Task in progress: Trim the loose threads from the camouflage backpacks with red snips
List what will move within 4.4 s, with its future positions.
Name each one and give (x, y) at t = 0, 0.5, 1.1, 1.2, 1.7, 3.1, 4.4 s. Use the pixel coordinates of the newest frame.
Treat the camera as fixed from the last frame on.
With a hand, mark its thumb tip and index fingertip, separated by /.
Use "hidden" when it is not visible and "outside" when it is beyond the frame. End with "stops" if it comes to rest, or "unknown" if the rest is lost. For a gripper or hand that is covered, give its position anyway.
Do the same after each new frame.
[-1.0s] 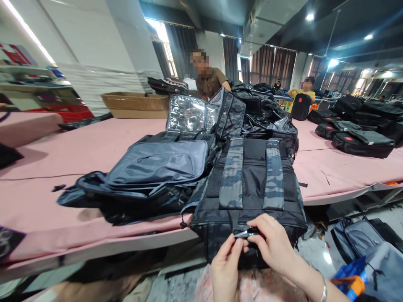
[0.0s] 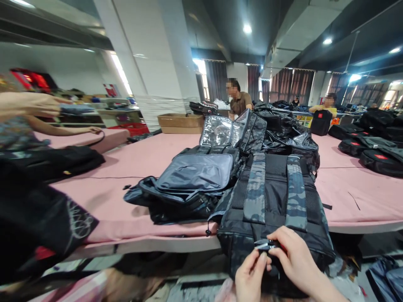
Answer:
black camouflage backpack with shoulder straps: (275, 214) (274, 213) (275, 206) (276, 206) (275, 201) (278, 201) (277, 205)
red thread snips: (268, 244) (270, 244) (283, 245) (284, 247) (302, 243) (313, 263) (306, 253)
left hand: (267, 255)/(267, 252) (266, 256)/(265, 252) (262, 256)/(258, 249) (262, 254)/(259, 247) (261, 257)/(254, 246) (293, 252)/(286, 244) (290, 264)/(290, 256)
right hand: (276, 247)/(269, 244) (276, 246)/(270, 247) (280, 248)/(278, 244) (280, 249)/(278, 246) (295, 243)/(293, 239) (309, 268)/(310, 257) (296, 243)/(295, 255)

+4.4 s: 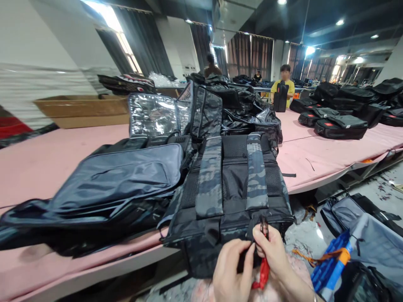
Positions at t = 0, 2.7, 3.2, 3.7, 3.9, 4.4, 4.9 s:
black camouflage backpack with shoulder straps: (232, 195) (232, 189) (253, 177) (245, 183) (247, 182) (250, 184) (253, 183)
red thread snips: (265, 233) (309, 187) (280, 234) (287, 215) (290, 222) (304, 234) (294, 227)
right hand: (254, 229)/(256, 238) (301, 181)/(297, 181) (274, 231)/(270, 220) (278, 211)/(279, 217) (278, 216)/(278, 227) (294, 236)/(294, 225) (300, 230)/(293, 225)

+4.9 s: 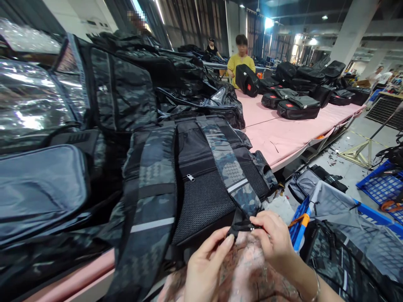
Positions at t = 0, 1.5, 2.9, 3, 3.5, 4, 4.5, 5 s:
red thread snips: (251, 226) (252, 222) (258, 231) (258, 231) (249, 236) (243, 232) (249, 242) (244, 250)
left hand: (234, 239)/(229, 230) (230, 239)/(226, 231) (221, 248)/(221, 231) (221, 246)/(223, 233) (221, 238)/(228, 235) (223, 240)/(231, 231) (233, 257)/(237, 240) unknown
right hand: (257, 228)/(250, 224) (256, 226)/(250, 223) (252, 230)/(249, 224) (253, 230)/(249, 224) (252, 239)/(244, 231) (250, 233)/(242, 230) (237, 248)/(238, 235) unknown

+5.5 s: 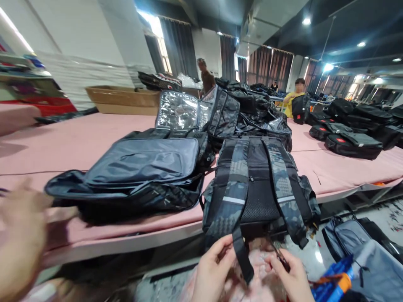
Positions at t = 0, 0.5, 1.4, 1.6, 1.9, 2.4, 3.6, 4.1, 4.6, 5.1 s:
red thread snips: (281, 258) (254, 251) (270, 219) (268, 237) (258, 249) (268, 249) (267, 224) (264, 233) (260, 244) (269, 227)
left hand: (238, 246)/(236, 239) (237, 252)/(232, 241) (240, 251)/(235, 249) (233, 246)/(231, 247) (238, 252)/(239, 247) (243, 239)/(242, 245) unknown
right hand: (269, 256)/(266, 267) (251, 253)/(237, 246) (257, 215)/(258, 202) (257, 236)/(258, 230) (243, 257)/(244, 256) (263, 252)/(258, 248) (258, 235)/(257, 211) unknown

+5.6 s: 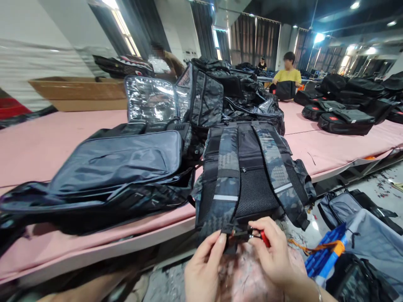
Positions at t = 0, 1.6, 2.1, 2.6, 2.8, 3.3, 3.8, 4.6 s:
red thread snips: (258, 235) (275, 237) (282, 222) (284, 222) (282, 221) (281, 226) (272, 235) (255, 251)
right hand: (255, 239)/(250, 229) (270, 243)/(267, 232) (272, 218)/(274, 224) (272, 221)/(274, 223) (271, 220)/(272, 224) (267, 224)/(273, 229) unknown

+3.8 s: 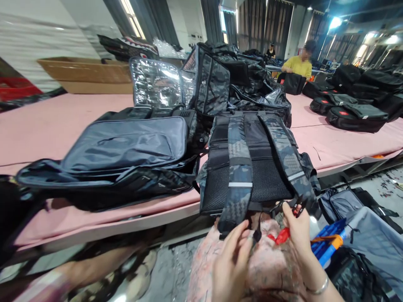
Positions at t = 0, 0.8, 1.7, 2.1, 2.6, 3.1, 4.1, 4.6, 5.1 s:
red thread snips: (273, 225) (256, 238) (264, 241) (254, 249) (257, 234) (269, 228) (286, 231) (321, 207) (314, 205)
left hand: (248, 235)/(246, 225) (235, 232)/(234, 227) (231, 234)/(229, 222) (235, 233)/(238, 229) (234, 231)/(234, 231) (220, 231)/(224, 234) (210, 222)/(214, 218) unknown

